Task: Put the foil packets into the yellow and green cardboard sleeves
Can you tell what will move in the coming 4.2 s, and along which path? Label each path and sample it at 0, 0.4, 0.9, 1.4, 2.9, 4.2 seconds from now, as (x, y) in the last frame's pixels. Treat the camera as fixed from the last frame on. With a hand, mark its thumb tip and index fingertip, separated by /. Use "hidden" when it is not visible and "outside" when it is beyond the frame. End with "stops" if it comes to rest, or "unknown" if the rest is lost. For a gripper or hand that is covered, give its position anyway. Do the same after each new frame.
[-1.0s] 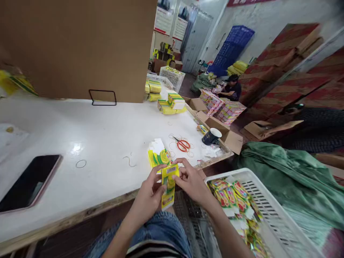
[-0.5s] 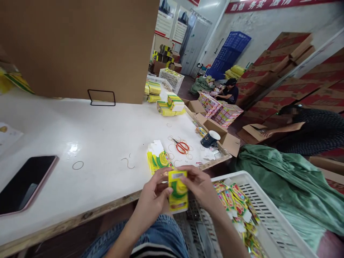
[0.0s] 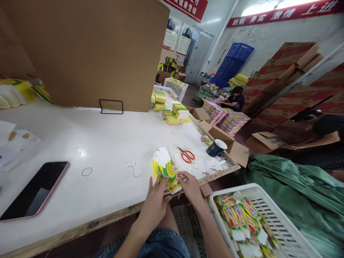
yellow and green cardboard sleeve: (169, 173) (166, 186) (165, 184) (170, 192) (178, 202) hidden
yellow and green cardboard sleeve: hidden hidden hidden hidden (167, 165) (169, 186)
left hand: (166, 197)/(171, 178) (165, 183)/(170, 174) (164, 185)/(166, 179) (168, 190)/(161, 170) (177, 198)/(171, 177) (168, 184)/(170, 174)
right hand: (178, 176)/(177, 174) (176, 185)/(175, 182) (172, 190)/(171, 191) (176, 188)/(177, 170) (181, 178)/(178, 177) (176, 188)/(173, 185)

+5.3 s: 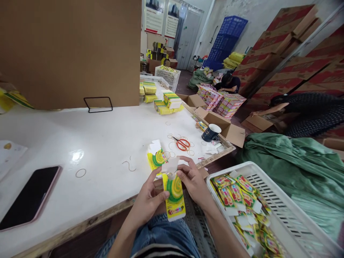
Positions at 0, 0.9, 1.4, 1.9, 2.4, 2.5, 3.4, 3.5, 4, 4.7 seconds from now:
yellow and green cardboard sleeve: (157, 157) (157, 157) (157, 157) (158, 159) (164, 161) (163, 164) (156, 178) (161, 186) (164, 188) (165, 189)
left hand: (171, 190)/(165, 166) (171, 188)/(168, 168) (175, 185)/(169, 167) (163, 179)/(163, 161) (160, 175)/(160, 164) (155, 171)/(154, 160) (156, 176)/(145, 162) (160, 180)/(152, 163) (164, 185)/(155, 162) (164, 180)/(160, 165)
right hand: (178, 170)/(173, 161) (172, 184)/(172, 169) (178, 178)/(174, 167) (214, 173)/(215, 165) (174, 164)/(174, 164) (173, 167)/(173, 165) (163, 177)/(166, 164) (166, 174)/(164, 159) (169, 168)/(167, 153) (167, 175)/(166, 166)

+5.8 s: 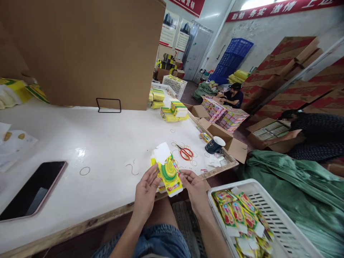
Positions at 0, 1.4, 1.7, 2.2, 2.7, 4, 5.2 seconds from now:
yellow and green cardboard sleeve: (169, 173) (174, 204) (173, 198) (174, 199) (178, 207) hidden hidden
yellow and green cardboard sleeve: hidden (162, 165) (162, 165) (162, 165) (162, 165) (164, 183) (176, 202)
left hand: (159, 178)/(156, 167) (173, 200)/(165, 177) (173, 194)/(169, 176) (174, 194)/(171, 174) (179, 195)/(181, 183) (165, 184)/(166, 170) (175, 198)/(169, 173)
right hand: (181, 175)/(179, 173) (177, 179)/(175, 188) (187, 172)/(178, 171) (177, 187)/(176, 176) (179, 187)/(178, 186) (170, 184)/(167, 181) (182, 178)/(177, 168)

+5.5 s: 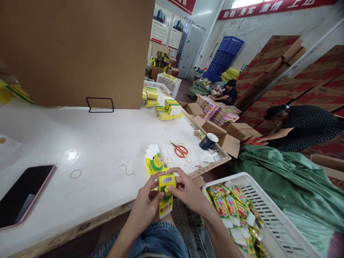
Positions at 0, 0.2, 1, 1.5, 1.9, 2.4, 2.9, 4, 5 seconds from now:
yellow and green cardboard sleeve: (156, 161) (156, 161) (157, 165) (160, 175) (157, 180) (164, 187) (169, 197) (165, 193) hidden
left hand: (166, 191)/(164, 171) (166, 192)/(164, 172) (161, 188)/(164, 171) (156, 176)/(158, 167) (155, 177)/(157, 169) (160, 184)/(153, 166) (167, 193)/(162, 170) (163, 188)/(161, 170) (51, 186)/(26, 177)
right hand: (169, 186)/(167, 174) (169, 185)/(168, 174) (190, 175)/(190, 170) (171, 175)/(170, 173) (163, 182)/(162, 184) (168, 179)/(168, 165) (175, 173)/(173, 164) (169, 182)/(168, 173) (171, 179)/(171, 176)

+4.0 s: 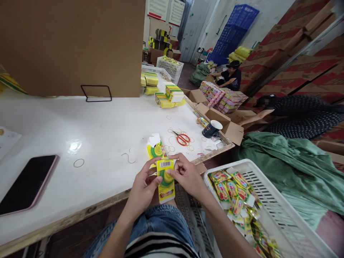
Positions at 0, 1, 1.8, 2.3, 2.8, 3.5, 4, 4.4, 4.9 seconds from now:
yellow and green cardboard sleeve: (156, 148) (156, 148) (156, 148) (155, 155) (144, 166) (147, 169) (153, 186) (157, 192) (158, 181)
left hand: (164, 176)/(161, 159) (54, 175)/(28, 168) (76, 166)/(52, 157) (156, 179)/(155, 162) (142, 167)/(152, 154) (149, 173)/(138, 156) (154, 188)/(151, 167) (160, 193)/(153, 162) (159, 182)/(160, 163)
right hand: (170, 170)/(169, 161) (172, 166)/(172, 164) (169, 163)/(170, 160) (164, 163)/(168, 157) (157, 171)/(160, 162) (155, 176)/(160, 168) (164, 177)/(166, 159) (166, 171)/(167, 170) (166, 171)/(164, 162)

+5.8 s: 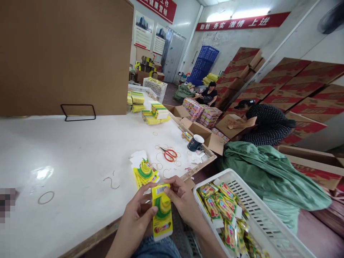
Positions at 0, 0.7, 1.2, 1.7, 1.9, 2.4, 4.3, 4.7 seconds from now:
yellow and green cardboard sleeve: (162, 211) (174, 208) (170, 210) (170, 210) (202, 204) hidden hidden hidden
yellow and green cardboard sleeve: (144, 170) (144, 170) (144, 170) (144, 170) (144, 170) (147, 174) (161, 211) (160, 211)
left hand: (160, 204)/(156, 184) (172, 200)/(171, 181) (170, 200)/(170, 182) (171, 203)/(170, 185) (165, 196)/(164, 181) (147, 194)/(149, 179) (160, 204)/(157, 185) (159, 204)/(159, 186)
right hand: (165, 188)/(164, 185) (179, 187)/(174, 182) (173, 196)/(173, 185) (176, 194)/(170, 186) (201, 190)/(195, 184) (154, 175)/(156, 172) (167, 188)/(164, 180) (167, 197)/(164, 185)

